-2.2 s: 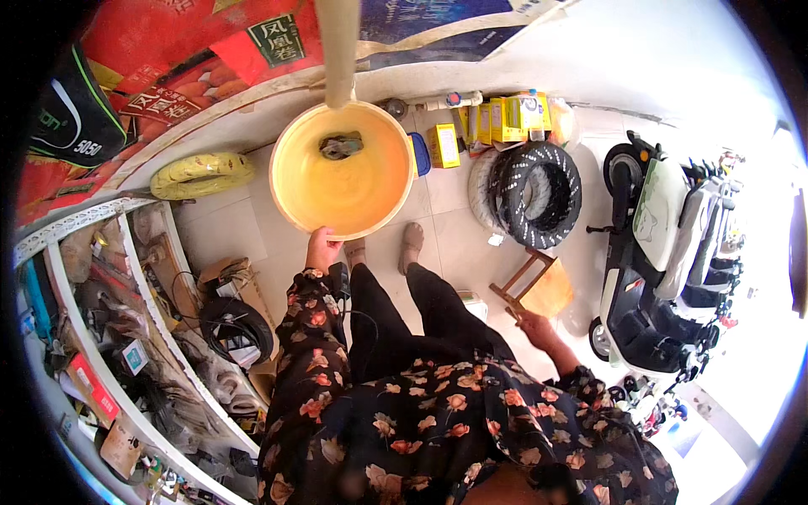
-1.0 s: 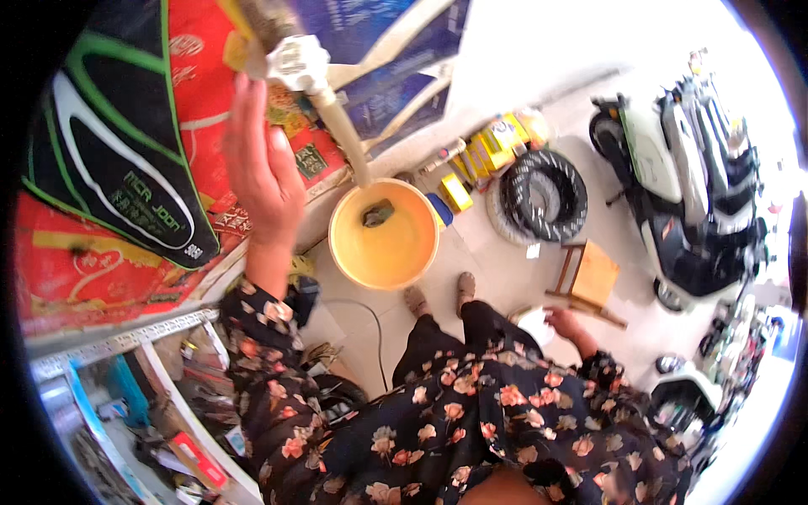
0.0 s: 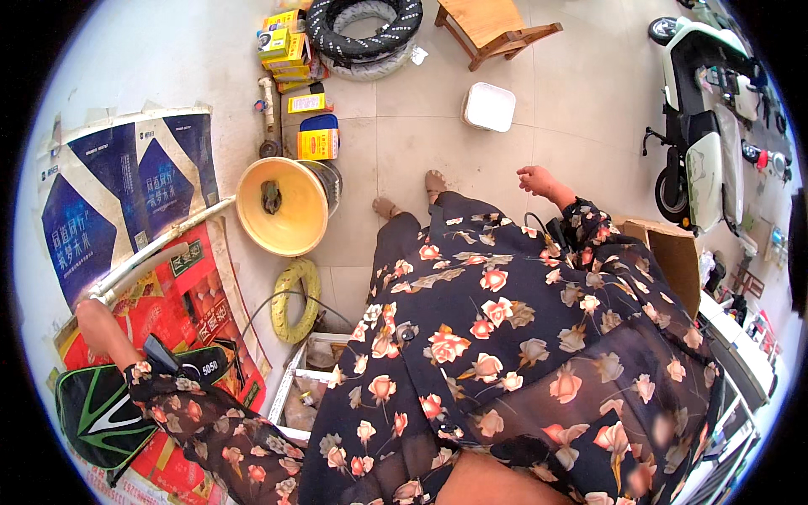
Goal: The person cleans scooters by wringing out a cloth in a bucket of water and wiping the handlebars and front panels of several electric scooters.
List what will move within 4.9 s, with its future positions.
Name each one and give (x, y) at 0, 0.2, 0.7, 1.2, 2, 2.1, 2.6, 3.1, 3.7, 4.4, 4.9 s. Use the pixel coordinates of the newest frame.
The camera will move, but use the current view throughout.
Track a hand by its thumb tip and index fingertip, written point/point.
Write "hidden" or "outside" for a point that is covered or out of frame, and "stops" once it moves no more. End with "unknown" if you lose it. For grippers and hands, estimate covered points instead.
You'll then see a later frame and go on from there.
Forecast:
white faucet handle: (86, 303) (86, 312) (86, 280) (82, 283) (81, 289) (81, 290) (80, 290) (81, 292) (79, 291) (83, 292) (88, 293)
left hand: (89, 300)/(92, 312) (85, 309)/(91, 322) (87, 273)/(80, 273) (82, 274)/(79, 288) (80, 276)/(73, 289) (82, 278)/(71, 285) (79, 278)/(77, 297) stops
right hand: (521, 178)/(516, 177) (525, 184)/(519, 180) (530, 198)/(525, 195) (524, 204)/(519, 200) (524, 203)/(519, 199) (525, 202)/(520, 198) (523, 199)/(517, 196) (525, 203)/(520, 199) (523, 204)/(518, 201) (523, 206)/(519, 202) (517, 202)/(512, 199)

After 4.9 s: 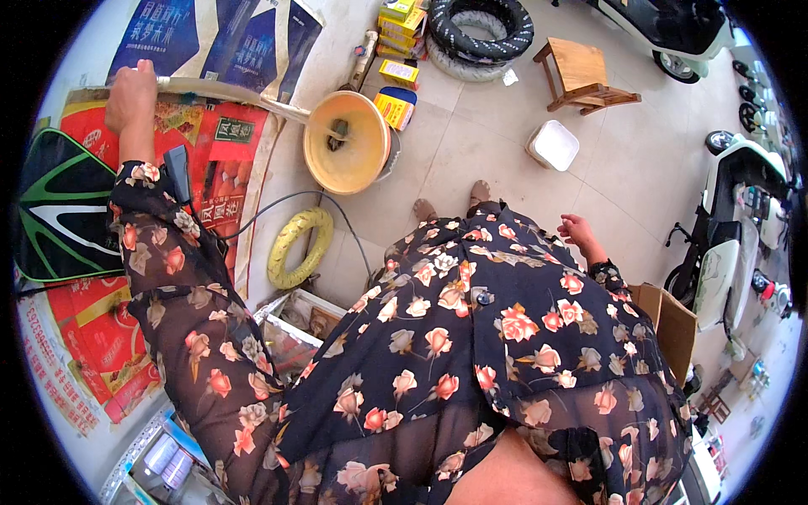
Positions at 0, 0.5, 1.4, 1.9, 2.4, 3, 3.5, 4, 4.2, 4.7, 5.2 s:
white faucet handle: (139, 80) (137, 74) (136, 91) (139, 94) (137, 99) (135, 97) hidden hidden hidden hidden hidden
left hand: (145, 59)/(130, 78) (147, 56)/(129, 73) (147, 82)/(138, 75) (144, 83)/(137, 71) (144, 80)/(138, 74) (144, 79)/(132, 91) (126, 75)/(126, 65) stops

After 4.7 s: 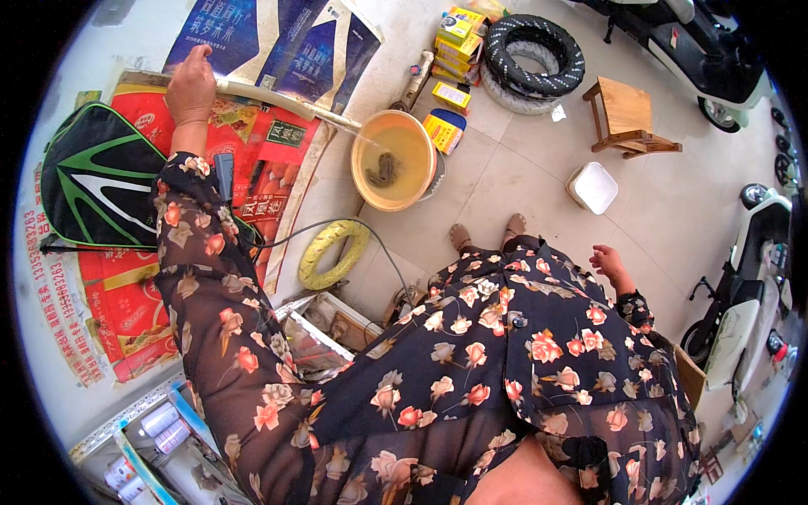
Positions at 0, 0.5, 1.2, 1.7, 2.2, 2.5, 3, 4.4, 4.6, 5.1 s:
yellow plastic basin with cloth: (393, 160) (393, 160) (393, 160) (393, 160) (393, 160) (393, 160) (399, 155) (638, 174) (683, 208) (735, 250)
left hand: (203, 58)/(207, 48) (205, 56)/(208, 46) (205, 60)/(207, 51) (250, 117)/(223, 107) (332, 186)/(337, 188) (342, 182)/(347, 187) (356, 168)/(364, 166) (592, 99)/(603, 107) (663, 131)/(669, 143) (751, 183)/(751, 195)
right hand: (595, 252)/(591, 247) (594, 253)/(589, 248) (594, 253)/(590, 250) (595, 250)/(591, 249) (478, 183)/(484, 179) (425, 154)/(440, 148) (428, 148)/(431, 133) (668, 257)/(671, 242) (698, 291)/(703, 276) (730, 319)/(732, 309)

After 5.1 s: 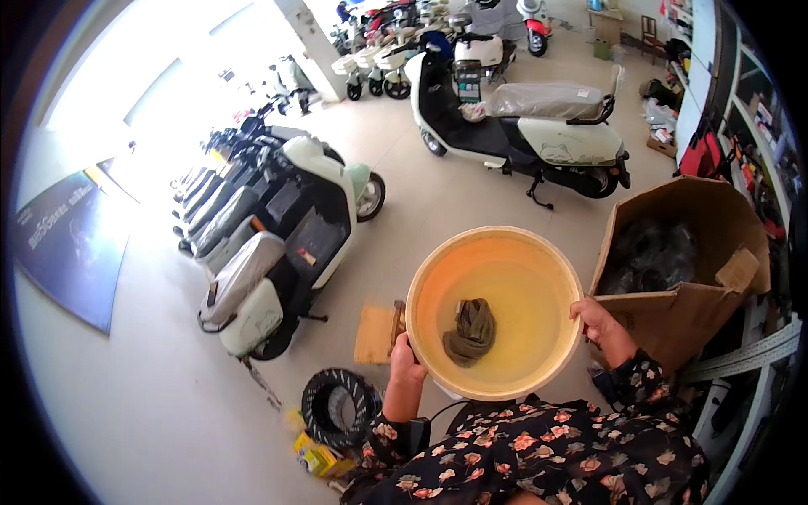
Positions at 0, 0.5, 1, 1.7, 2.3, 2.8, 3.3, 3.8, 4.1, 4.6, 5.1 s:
yellow plastic basin with cloth: (494, 313) (489, 222) (495, 203) (422, 126) (387, 108) (378, 90) (388, 79) (380, 74) (374, 65) (377, 55) (383, 55)
left hand: (409, 330)/(422, 324) (409, 213)/(421, 212) (418, 185)/(429, 181) (370, 119)/(377, 118) (344, 102)/(349, 101) (341, 82)/(346, 81) (360, 71)/(362, 73) (355, 66)/(358, 67) (351, 56)/(353, 57) (357, 49)/(358, 48) (363, 47)/(366, 47)
right hand: (570, 315)/(560, 301) (543, 219)/(536, 214) (543, 194)/(538, 196) (450, 102)/(448, 106) (404, 86)/(405, 90) (389, 72)/(391, 75) (385, 65)/(391, 67) (379, 60)/(384, 61) (381, 54)/(383, 55) (384, 45)/(387, 46) (383, 45)/(388, 46)

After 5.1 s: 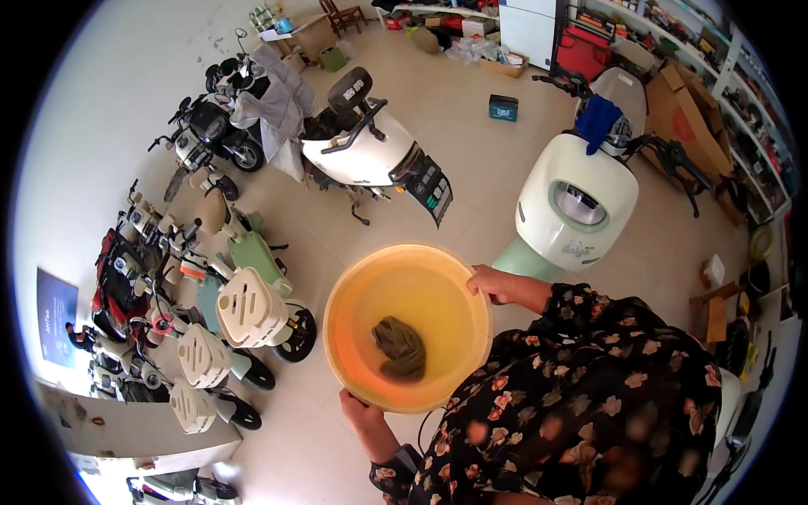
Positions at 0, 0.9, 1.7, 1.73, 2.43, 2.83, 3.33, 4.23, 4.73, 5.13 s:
yellow plastic basin with cloth: (408, 328) (418, 353) (393, 388) (394, 389) (405, 402) (403, 414) (409, 414) (408, 410) (402, 404) (392, 382)
left hand: (347, 384)/(355, 374) (353, 398)/(360, 389) (347, 446)/(353, 436) (348, 447)/(353, 437) (378, 467)/(380, 457) (389, 482)/(388, 471) (400, 482)/(400, 473) (387, 478)/(387, 469) (369, 467)/(372, 456) (349, 438)/(354, 427)
right hand: (471, 293)/(457, 284) (499, 320)/(485, 310) (457, 337)/(439, 329) (456, 337)/(438, 329) (450, 334)/(430, 334) (436, 342)/(420, 344) (438, 343)/(424, 348) (445, 339)/(431, 343) (453, 339)/(437, 338) (447, 328)/(435, 324)

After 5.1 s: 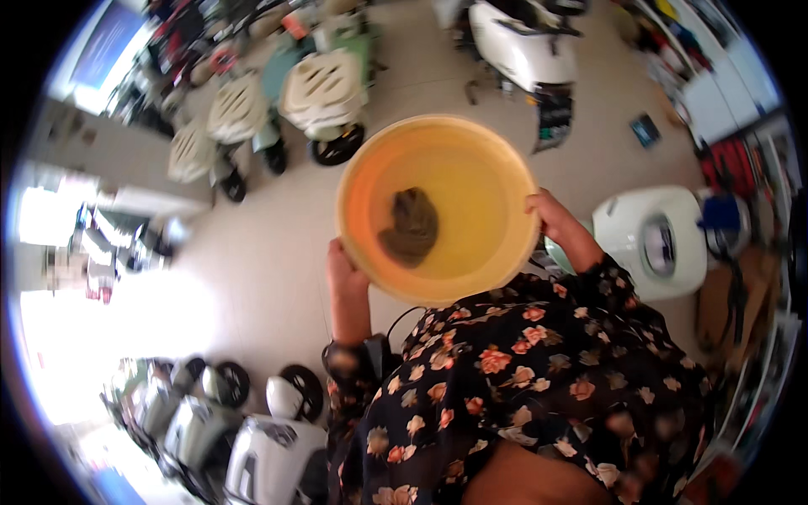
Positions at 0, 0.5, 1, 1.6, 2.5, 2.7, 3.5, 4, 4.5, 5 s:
yellow plastic basin with cloth: (438, 210) (450, 210) (442, 219) (368, 234) (260, 223) (236, 232) (183, 269) (180, 293) (181, 319) (184, 334)
left hand: (344, 233)/(358, 226) (352, 212)/(368, 205) (346, 228)/(361, 222) (297, 280)/(305, 271) (231, 294)/(232, 281) (215, 299)/(216, 287) (193, 325)/(192, 316) (199, 341)/(196, 332) (202, 357)/(203, 351) (203, 366)/(206, 361)
right hand: (525, 206)/(515, 196) (535, 227)/(522, 213) (533, 232)/(521, 217) (452, 200)/(437, 191) (298, 159)/(295, 165) (267, 169)/(267, 176) (182, 218)/(183, 224) (171, 248)/(175, 255) (168, 283)/(171, 288) (167, 301)/(171, 306)

